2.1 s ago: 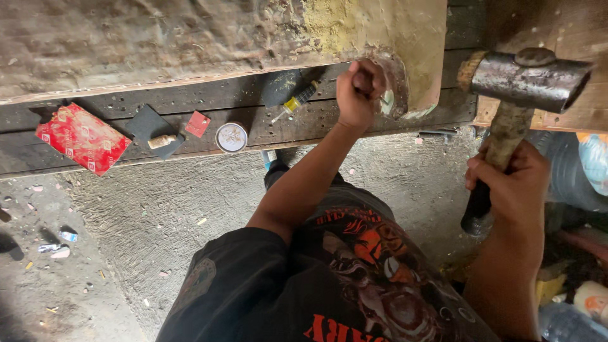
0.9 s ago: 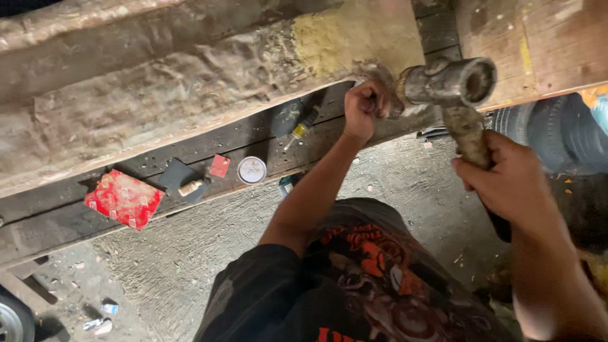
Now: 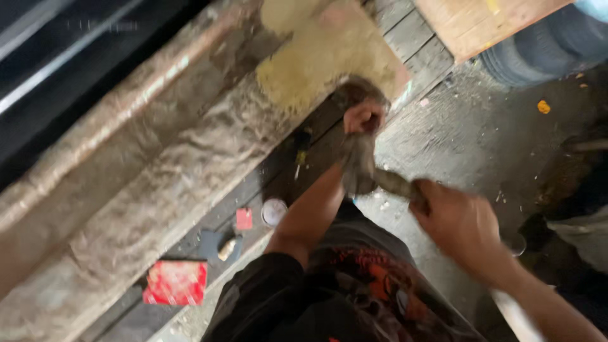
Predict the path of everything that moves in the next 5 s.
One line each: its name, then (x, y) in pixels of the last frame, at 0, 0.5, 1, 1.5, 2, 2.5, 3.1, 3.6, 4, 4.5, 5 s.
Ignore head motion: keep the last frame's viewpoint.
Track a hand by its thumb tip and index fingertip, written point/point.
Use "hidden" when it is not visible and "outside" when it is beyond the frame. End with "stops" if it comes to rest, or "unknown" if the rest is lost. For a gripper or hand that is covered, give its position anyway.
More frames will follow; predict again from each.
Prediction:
metal-headed mallet with wooden handle: (375, 176) (373, 177) (367, 170) (364, 167) (364, 171) (365, 187) (366, 179) (364, 218) (391, 193) (377, 198) (341, 183)
red-handled screwdriver: (370, 121) (354, 128) (350, 126) (356, 121) (354, 122) (338, 118) (351, 127) (343, 134) (336, 130) (327, 128) (344, 128)
left hand: (368, 110)/(380, 114) (354, 121)/(368, 124) (344, 122)/(358, 122) (348, 113)/(364, 116) (351, 108)/(363, 112) (332, 103)/(346, 114) (345, 113)/(361, 123) (338, 130)/(351, 142) (327, 117)/(345, 129) (317, 114)/(333, 127) (339, 117)/(352, 120)
right hand: (411, 202)/(415, 190) (404, 203)/(407, 194) (400, 194)/(402, 188) (405, 191)/(408, 187) (399, 181)/(399, 175) (397, 209)/(395, 190) (397, 203)/(397, 185) (398, 235)/(400, 212) (410, 218)/(414, 198) (401, 223)/(401, 197) (378, 195)/(381, 181)

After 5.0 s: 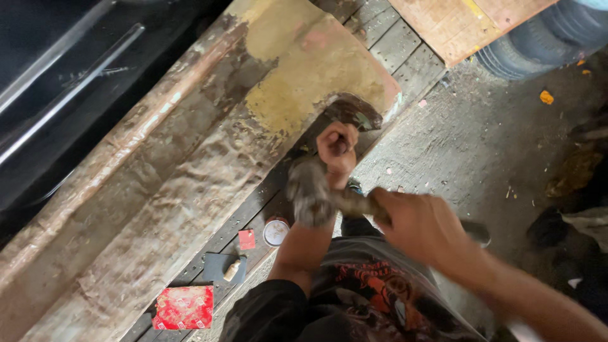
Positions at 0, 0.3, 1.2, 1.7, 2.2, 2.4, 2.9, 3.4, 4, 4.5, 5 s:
metal-headed mallet with wooden handle: (339, 200) (333, 212) (444, 176) (457, 139) (440, 153) (437, 162) (446, 158) (443, 153) (442, 146) (415, 119) (348, 118)
red-handled screwdriver: (339, 143) (339, 135) (339, 143) (324, 129) (355, 137) (356, 143) (329, 124) (323, 125) (333, 132) (286, 184) (280, 228)
left hand: (333, 133)/(347, 135) (330, 121)/(345, 124) (329, 130)/(342, 131) (311, 118)/(329, 126) (353, 123)/(362, 133) (353, 129)/(361, 137) (322, 110)/(333, 122) (310, 114)/(325, 118) (321, 118)/(336, 124) (270, 179)/(286, 180) (256, 237)/(274, 218)
right hand: (377, 211)/(379, 196) (374, 223)/(372, 205) (445, 213)/(452, 198) (451, 186)/(457, 183) (439, 192)/(443, 185) (437, 199)/(441, 191) (439, 197)/(444, 193) (438, 193)/(442, 186) (440, 184)/(442, 173) (426, 149)/(426, 143) (363, 143)/(361, 138)

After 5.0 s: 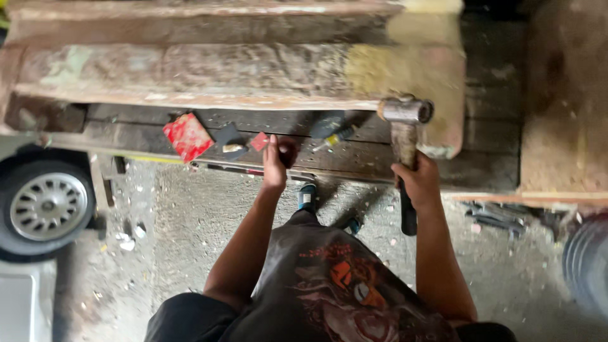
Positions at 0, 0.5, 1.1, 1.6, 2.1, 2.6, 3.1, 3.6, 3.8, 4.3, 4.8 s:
metal-headed mallet with wooden handle: (404, 138) (351, 71) (318, 54) (310, 52) (302, 53) (323, 56) (270, 60) (212, 62) (200, 66) (184, 65) (171, 78)
red-handled screwdriver: (285, 152) (240, 67) (240, 64) (232, 62) (224, 63) (140, 114) (74, 141) (69, 155) (50, 167) (60, 133) (110, 143)
left hand: (267, 138)/(289, 143) (253, 70)/(243, 63) (248, 62)/(251, 55) (240, 58)/(240, 51) (231, 60)/(229, 54) (126, 110)/(151, 112) (59, 147)/(82, 137) (78, 146)/(72, 146) (63, 154)/(54, 158) (74, 131)/(67, 133) (114, 141)/(111, 133)
right hand: (395, 165)/(398, 161) (356, 100)/(362, 85) (322, 72)/(334, 55) (316, 68)/(330, 59) (308, 69)/(320, 56) (322, 62)/(340, 52) (264, 87)/(265, 84) (215, 92)/(215, 85) (204, 94)/(205, 88) (188, 92)/(189, 88) (173, 108)/(174, 102)

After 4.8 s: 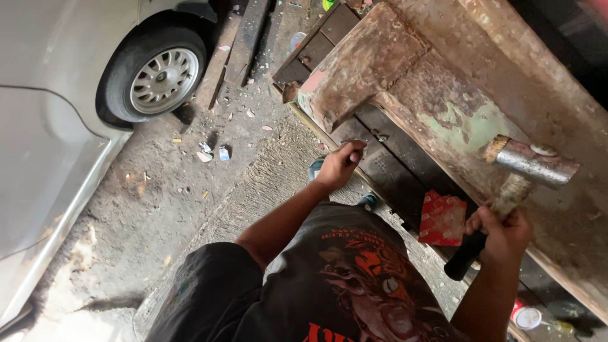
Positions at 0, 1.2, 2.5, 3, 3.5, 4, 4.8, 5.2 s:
metal-headed mallet with wooden handle: (515, 188) (514, 181) (483, 186) (447, 188) (445, 190) (445, 191) (439, 194) (437, 196)
red-handled screwdriver: (354, 155) (360, 147) (364, 152) (373, 150) (369, 154) (358, 151) (360, 151) (363, 149)
left hand: (361, 157)/(364, 146) (370, 150)/(370, 142) (367, 163)/(364, 156) (375, 156)/(374, 151) (375, 166)/(372, 158) (360, 156)/(360, 153) (363, 154)/(370, 143) (367, 151)/(371, 142)
right hand: (482, 210)/(489, 207) (485, 207)/(491, 200) (456, 210)/(463, 206) (433, 207)/(441, 195) (432, 209)/(440, 194) (433, 211)/(439, 199) stops

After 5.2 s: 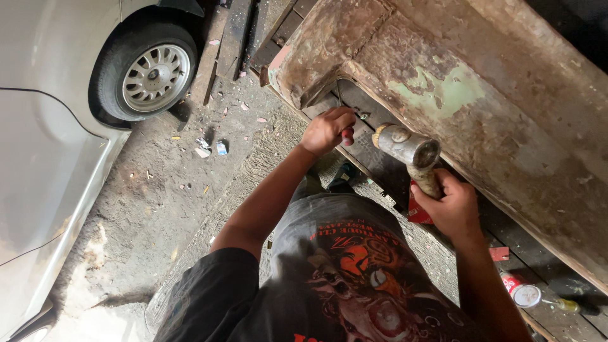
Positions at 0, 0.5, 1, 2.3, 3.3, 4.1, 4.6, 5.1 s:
metal-headed mallet with wooden handle: (420, 171) (384, 158) (405, 170) (399, 162) (390, 160) (405, 162) (393, 170) (400, 164)
left hand: (350, 131)/(352, 120) (349, 121)/(353, 115) (343, 133)/(346, 126) (344, 133)/(345, 127) (348, 134)/(344, 130) (347, 127)/(348, 123) stops
right hand: (414, 188)/(423, 176) (388, 173)/(397, 163) (404, 183)/(413, 178) (400, 179)/(406, 167) (393, 178)/(399, 163) (403, 181)/(410, 172) (391, 182)/(398, 168) (401, 182)/(408, 173)

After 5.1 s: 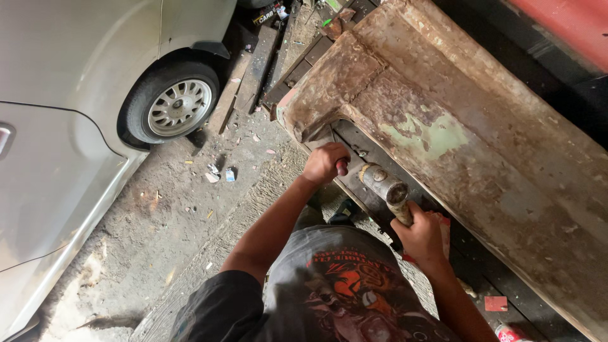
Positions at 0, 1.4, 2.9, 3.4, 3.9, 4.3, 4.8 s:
metal-headed mallet with wooden handle: (395, 201) (399, 192) (400, 199) (398, 205) (397, 205) (394, 207) (390, 232)
red-handled screwdriver: (340, 161) (343, 164) (315, 187) (313, 185) (314, 184) (317, 180) (322, 179)
left hand: (345, 162)/(346, 159) (347, 165)/(348, 161) (325, 187)/(325, 180) (325, 183)/(321, 180) (324, 184)/(321, 179) (325, 180)/(324, 176) (329, 178)/(329, 174)
right hand: (396, 219)/(403, 211) (396, 213)/(404, 203) (399, 216)/(406, 209) (397, 221)/(404, 217) (396, 224)/(402, 222) (394, 224)/(400, 219) (383, 229)/(391, 225)

